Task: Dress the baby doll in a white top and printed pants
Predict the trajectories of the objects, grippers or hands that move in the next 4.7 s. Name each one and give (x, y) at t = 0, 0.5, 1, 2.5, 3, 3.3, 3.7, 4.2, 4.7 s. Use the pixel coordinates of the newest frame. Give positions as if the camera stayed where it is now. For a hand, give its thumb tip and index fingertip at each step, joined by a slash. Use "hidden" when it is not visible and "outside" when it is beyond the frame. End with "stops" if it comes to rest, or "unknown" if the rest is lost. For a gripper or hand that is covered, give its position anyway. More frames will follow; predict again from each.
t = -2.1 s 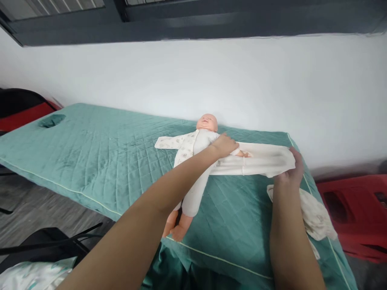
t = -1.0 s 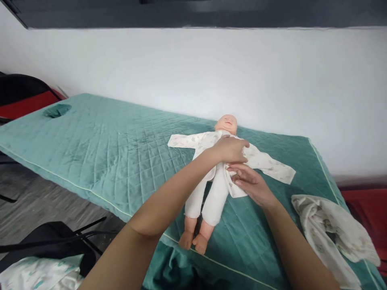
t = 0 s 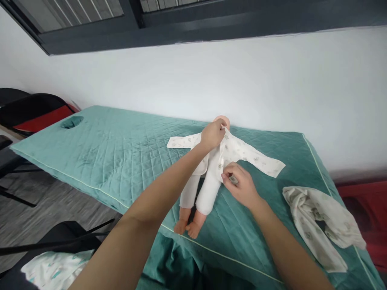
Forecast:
white long-sleeved baby top: (221, 151) (212, 151) (208, 151) (218, 154) (219, 156) (217, 156) (219, 157) (220, 150) (220, 150)
left hand: (221, 129)/(225, 126) (198, 140)/(201, 139) (187, 168)/(192, 165) (194, 175)/(195, 179) (191, 177)/(191, 181) (188, 181)/(183, 185) (189, 148)/(195, 149) (187, 133)/(195, 133) (169, 135)/(177, 132)
right hand: (223, 177)/(223, 179) (216, 176)/(216, 158) (221, 176)/(214, 172) (240, 180)/(238, 173) (245, 186)/(245, 175) (242, 185)/(245, 172) (242, 156)/(235, 154) (249, 143)/(247, 141) (265, 144)/(262, 141)

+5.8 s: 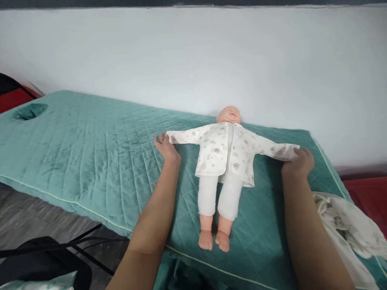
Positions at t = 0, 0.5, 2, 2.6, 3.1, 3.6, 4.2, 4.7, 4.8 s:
printed baby pants: (349, 230) (349, 230) (349, 230) (349, 230) (349, 230) (349, 230) (338, 226) (351, 238) (363, 251)
left hand: (166, 136)/(157, 134) (198, 155)/(196, 144) (214, 171)/(216, 164) (201, 173)/(206, 164) unknown

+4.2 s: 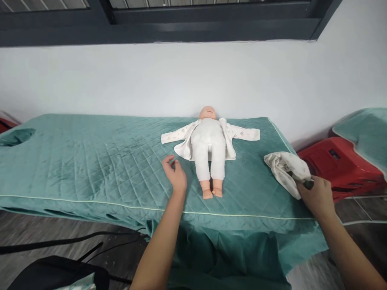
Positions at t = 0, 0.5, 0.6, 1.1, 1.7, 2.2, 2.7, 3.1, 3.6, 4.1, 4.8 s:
printed baby pants: (288, 171) (286, 167) (286, 167) (198, 197) (163, 209) (199, 180) (207, 199) (204, 182) (202, 194) (206, 186) (210, 186)
left hand: (176, 161)/(174, 156) (187, 176)/(190, 175) (189, 174)/(191, 172) (224, 165)/(223, 130) (167, 133)/(165, 118) (175, 157)/(180, 148) (216, 194)/(216, 181) (197, 153)/(207, 153) (203, 166)/(203, 160) (220, 181)/(206, 187) (206, 185)/(212, 164)
right hand: (300, 179)/(307, 176) (300, 170)/(302, 170) (296, 164)/(298, 162) (227, 147)/(204, 140) (199, 194)/(198, 160) (200, 128)/(211, 132) (216, 143)/(216, 154) (212, 164)/(210, 158) (209, 202)/(207, 200) (208, 154)/(211, 161) (209, 149)/(201, 147)

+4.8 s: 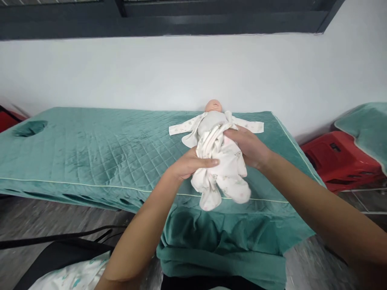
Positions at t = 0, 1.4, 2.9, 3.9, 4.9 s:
printed baby pants: (220, 167) (222, 182) (206, 153) (209, 155) (208, 156)
left hand: (218, 163)/(221, 148) (229, 170)/(227, 173) (205, 142)/(204, 141) (209, 147)/(207, 142) (202, 144)/(203, 145)
right hand: (222, 131)/(213, 131) (228, 172)/(227, 173) (212, 146)/(210, 139) (209, 141)/(213, 141) (205, 137)/(209, 140)

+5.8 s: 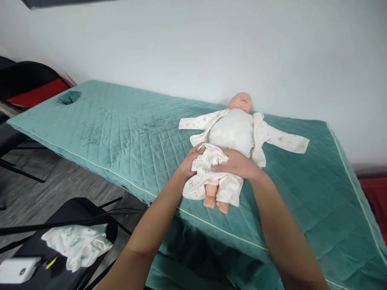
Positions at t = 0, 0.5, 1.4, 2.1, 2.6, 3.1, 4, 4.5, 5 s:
printed baby pants: (213, 174) (215, 174) (216, 174) (221, 186) (228, 198) (220, 195) (218, 189) (218, 176) (219, 174)
left hand: (209, 147)/(209, 149) (212, 161)/(216, 153) (212, 166)/(215, 162) (220, 179)/(222, 177) (218, 210)/(219, 203) (202, 210)/(202, 207) (199, 181)/(202, 179) (204, 154)/(209, 151) (205, 152)/(210, 147)
right hand: (211, 168)/(205, 156) (217, 154)/(222, 154) (215, 155)/(220, 155) (218, 170)/(218, 163) (226, 174)/(220, 172) (221, 179)/(220, 176) (216, 183)/(220, 176) (218, 169)/(218, 163) (225, 161)/(226, 161)

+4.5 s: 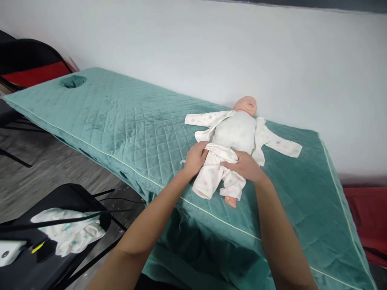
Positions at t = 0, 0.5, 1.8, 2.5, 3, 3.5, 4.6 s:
left hand: (208, 148)/(212, 146) (209, 147)/(214, 143) (194, 169)/(196, 165) (192, 169)/(197, 167) (192, 169)/(197, 167) (190, 166)/(194, 162) (190, 129)/(190, 127)
right hand: (222, 162)/(221, 158) (229, 154)/(229, 155) (251, 151)/(248, 159) (251, 152)/(248, 159) (250, 152)/(247, 159) (248, 152)/(246, 159) (273, 158)/(276, 156)

